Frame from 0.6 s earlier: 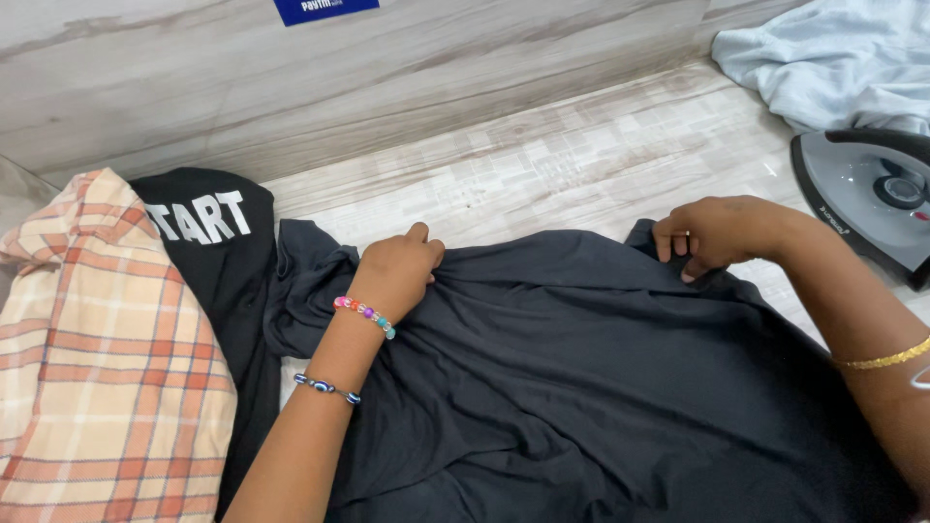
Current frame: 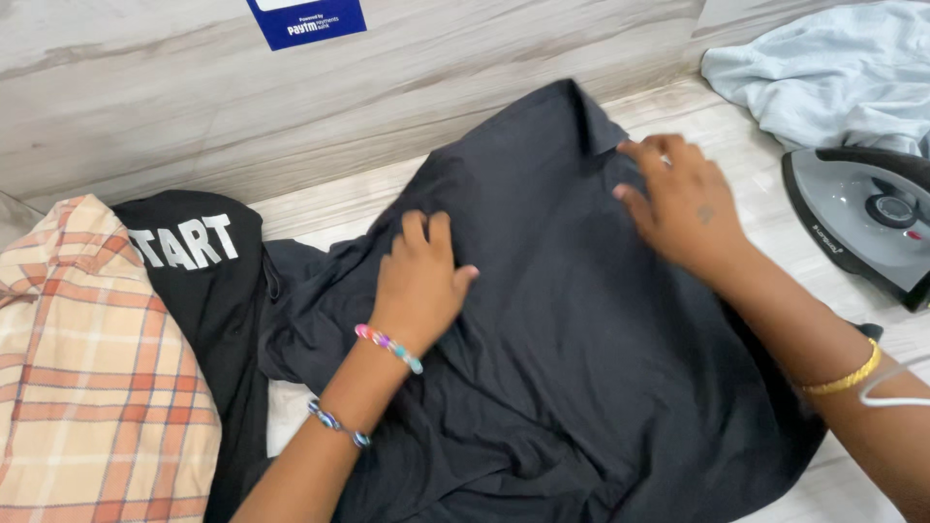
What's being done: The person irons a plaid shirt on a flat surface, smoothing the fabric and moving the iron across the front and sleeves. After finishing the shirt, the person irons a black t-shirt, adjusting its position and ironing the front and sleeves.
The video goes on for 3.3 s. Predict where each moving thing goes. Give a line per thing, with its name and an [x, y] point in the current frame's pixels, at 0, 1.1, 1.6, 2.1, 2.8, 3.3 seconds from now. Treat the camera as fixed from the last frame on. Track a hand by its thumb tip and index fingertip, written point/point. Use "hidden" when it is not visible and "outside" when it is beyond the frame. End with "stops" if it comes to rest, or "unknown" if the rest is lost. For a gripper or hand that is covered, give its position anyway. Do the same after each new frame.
plain black t-shirt: [552, 334] [559, 254] [556, 339] [578, 334] stops
grey and black clothes iron: [869, 218] [869, 218] [869, 218] [871, 210] [788, 388] [904, 328]
left hand: [469, 272]/[434, 211] [467, 315]/[451, 274] outside/[550, 483] [626, 512]/[611, 412] outside/[771, 461] outside/[736, 450]
right hand: [621, 198]/[627, 146] [610, 301]/[618, 242] [777, 303]/[784, 292] [842, 178]/[885, 134] [730, 336]/[705, 282] [854, 283]/[861, 225]

